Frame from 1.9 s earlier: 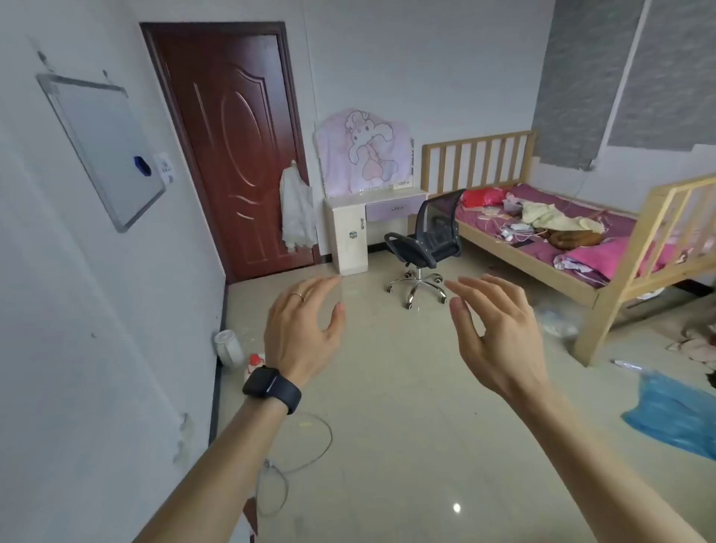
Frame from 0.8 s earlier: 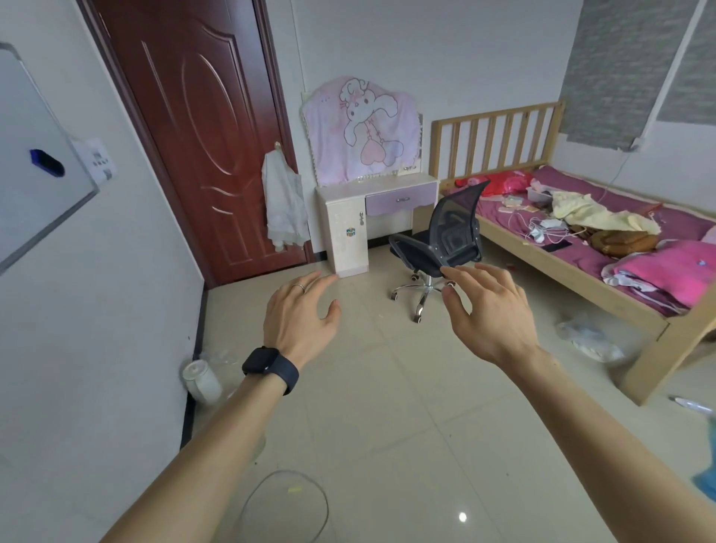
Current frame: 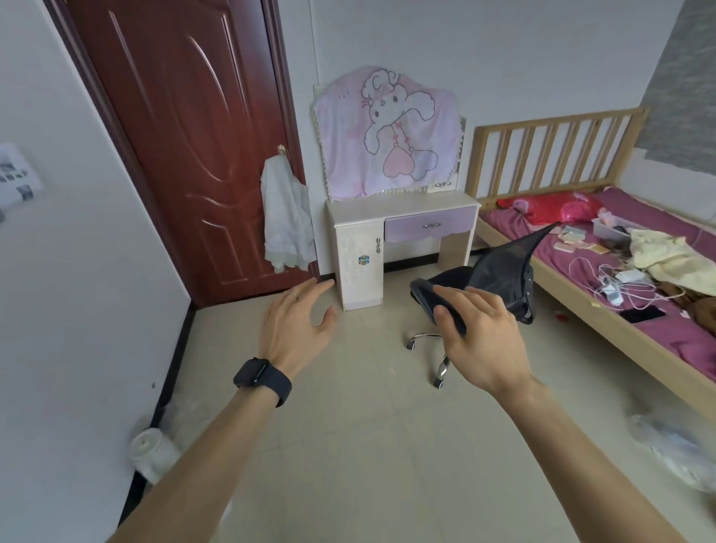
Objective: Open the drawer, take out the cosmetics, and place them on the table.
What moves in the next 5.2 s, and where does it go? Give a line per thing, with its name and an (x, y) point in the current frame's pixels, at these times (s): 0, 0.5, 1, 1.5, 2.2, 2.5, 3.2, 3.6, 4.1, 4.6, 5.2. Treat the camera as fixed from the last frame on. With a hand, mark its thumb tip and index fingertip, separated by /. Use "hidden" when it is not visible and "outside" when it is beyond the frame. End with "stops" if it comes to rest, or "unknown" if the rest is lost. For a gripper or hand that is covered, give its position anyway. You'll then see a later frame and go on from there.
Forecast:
left hand: (329, 309)/(328, 281) (336, 242)/(337, 229) (359, 213)/(360, 205) (364, 195)/(365, 189) (381, 195)/(384, 193) (396, 200)/(399, 200) (401, 210)/(404, 207) (400, 211)/(404, 208) (401, 212)/(404, 208) (402, 210)/(404, 208) (405, 219)/(407, 211)
right hand: (443, 311)/(439, 291) (404, 241)/(404, 233) (406, 210)/(406, 207) (397, 187)/(398, 187) (406, 200)/(407, 202) (418, 207)/(419, 209) (421, 208)/(424, 223) (423, 214)/(426, 226) (418, 224)/(432, 225) (420, 226)/(430, 227) (424, 233)/(434, 235)

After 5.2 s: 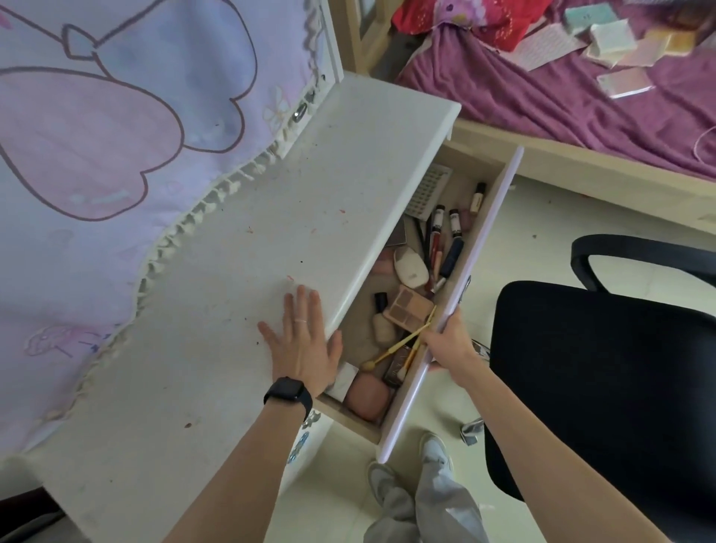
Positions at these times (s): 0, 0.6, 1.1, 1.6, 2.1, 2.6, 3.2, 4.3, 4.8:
square silver compact: (342, 381) (342, 381) (342, 381) (342, 381) (359, 385) (391, 313) (354, 238) (254, 320) (133, 423)
grey-purple rectangular palette: hidden (410, 231) (410, 231) (410, 231) (410, 231) (410, 231) (409, 228) (357, 277) (188, 345)
left hand: (338, 335)/(312, 296) (351, 374)/(347, 352) (339, 375)/(338, 348) (340, 376)/(340, 352) (347, 369)/(351, 350) (391, 317)/(374, 319) (352, 238)/(349, 247) (245, 317)/(239, 312) (116, 430)/(105, 413)
right hand: (423, 337)/(438, 307) (425, 339)/(440, 313) (438, 347)/(449, 329) (438, 348)/(450, 330) (423, 332)/(455, 324) (437, 326)/(475, 317) (404, 247)/(429, 241) (381, 282)/(373, 284) (192, 328)/(197, 320)

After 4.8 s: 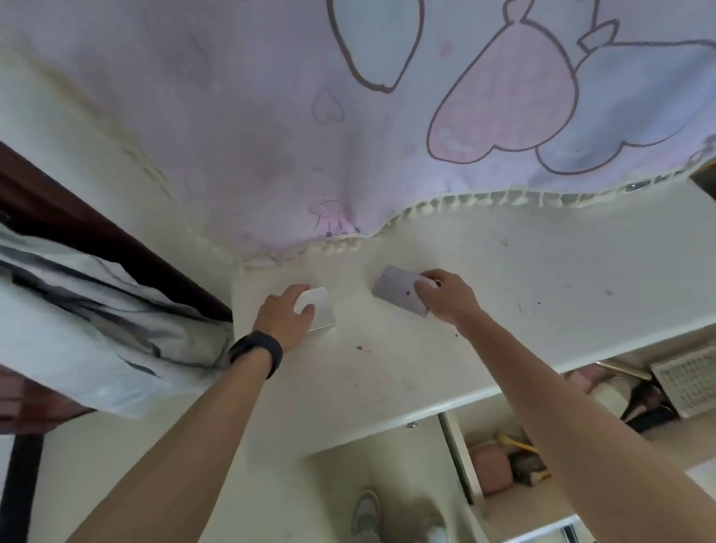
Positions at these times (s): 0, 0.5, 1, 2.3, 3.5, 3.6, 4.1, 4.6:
square silver compact: (315, 309) (308, 308) (294, 283) (264, 283) stops
grey-purple rectangular palette: (403, 290) (377, 280) (344, 274) (329, 266) stops
rounded pink compact: (490, 468) (490, 468) (490, 468) hidden hidden hidden (509, 460) (464, 390)
brown eyeshadow palette: (576, 430) (576, 430) (576, 430) (576, 430) (568, 423) (568, 424) (592, 420) (588, 450)
left hand: (311, 305)/(307, 285) (313, 326)/(305, 285) (299, 298)/(290, 263) (331, 343)/(341, 310) (496, 466)/(495, 436) (496, 466)/(491, 436) (519, 465)/(505, 439) (480, 387)/(472, 366)
right hand: (420, 282)/(418, 277) (381, 299)/(391, 260) (366, 283)/(350, 258) (393, 371)/(393, 345) (556, 441)/(593, 415) (555, 443)/(592, 411) (577, 440)/(611, 410) (588, 451)/(582, 421)

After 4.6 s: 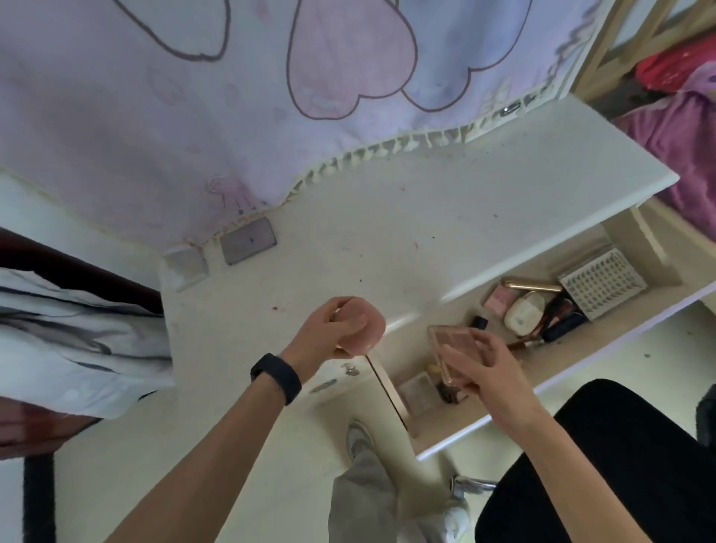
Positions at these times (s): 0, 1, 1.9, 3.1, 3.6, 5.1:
rounded pink compact: (360, 326) (300, 216) (291, 214) stops
brown eyeshadow palette: (456, 353) (322, 254) (308, 263) stops
small clear square palette: (420, 393) (420, 393) hidden hidden (430, 371) (270, 278)
beige foundation bottle with round black cap: (479, 325) (479, 325) (479, 325) (470, 334) (479, 339) (320, 173)
left hand: (364, 318)/(362, 303) (305, 223)/(285, 199) (294, 232)/(292, 208) (409, 391)/(413, 375) (423, 367)/(420, 354) (272, 291)/(262, 257)
right hand: (440, 350)/(459, 331) (325, 255)/(338, 239) (330, 267)/(342, 247) (452, 337)/(482, 344) (461, 343)/(479, 348) (311, 192)/(333, 178)

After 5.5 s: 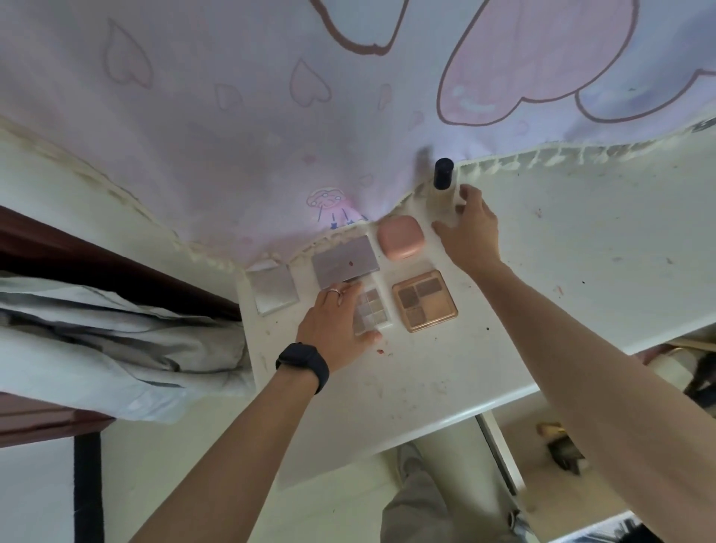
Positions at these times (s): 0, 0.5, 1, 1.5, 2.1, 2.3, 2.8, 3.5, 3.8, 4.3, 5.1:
white oval cosmetic bottle: (673, 367) (673, 367) (673, 367) (672, 370) (664, 385) (671, 399) outside outside outside (671, 403) (525, 293)
brown bottle with square black cap: (565, 452) (565, 452) (565, 452) (565, 452) (599, 436) (603, 434) (603, 438) (582, 438) (573, 437) (558, 296) (465, 211)
left hand: (378, 331)/(363, 290) (384, 341)/(367, 290) (596, 484)/(594, 457) (584, 458)/(577, 429) (591, 455)/(576, 431) (593, 456)/(577, 427) (587, 453)/(589, 433) (561, 456)/(569, 422) (581, 450)/(583, 410) (574, 297)/(548, 260) (468, 230)/(458, 211)
right hand: (437, 224)/(462, 193) (513, 345)/(521, 320) (653, 491)/(656, 461) (657, 375)/(699, 380) (655, 386)/(681, 388) (672, 402)/(688, 396) outside outside outside (679, 405)/(667, 391) (490, 296)/(529, 273)

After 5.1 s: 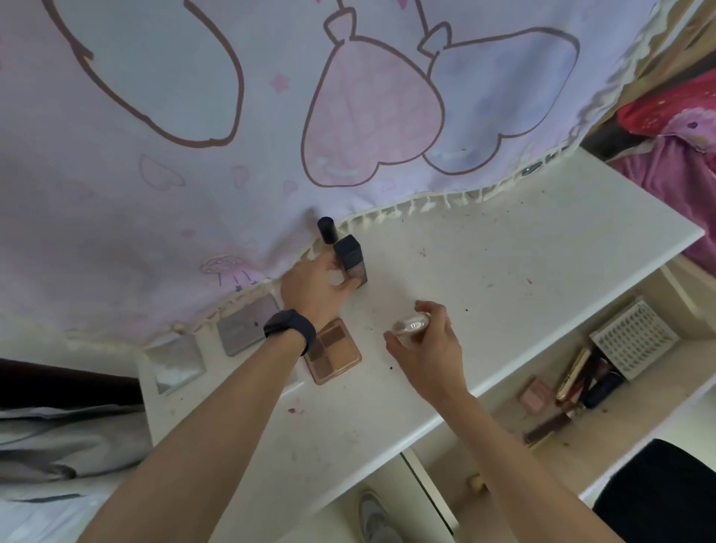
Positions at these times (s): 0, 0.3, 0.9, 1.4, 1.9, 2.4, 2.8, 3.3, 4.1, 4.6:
white oval cosmetic bottle: (411, 329) (377, 293) (363, 287) stops
pair of yellow makeup brushes: (481, 481) (481, 481) (481, 481) (481, 481) (481, 481) (522, 450) (519, 453) (506, 401) (297, 391) (152, 434)
small pink blush case: (536, 395) (536, 395) (536, 395) (536, 395) (536, 395) (536, 395) (536, 395) (538, 392) (384, 402) (217, 410)
left hand: (357, 278)/(346, 261) (351, 272)/(340, 269) (346, 272)/(336, 268) (327, 283)/(327, 266) (522, 474)/(515, 452) (518, 462)/(508, 468) (514, 469)/(510, 467) (517, 386)/(518, 387) (290, 369)/(297, 365) (134, 412)/(146, 410)
right hand: (385, 336)/(414, 310) (362, 311)/(388, 287) (347, 304)/(376, 283) (386, 315)/(405, 283) (562, 507)/(568, 483) (574, 480)/(598, 462) (584, 481)/(611, 471) (539, 391)/(553, 405) (375, 427)/(383, 389) (223, 414)/(209, 402)

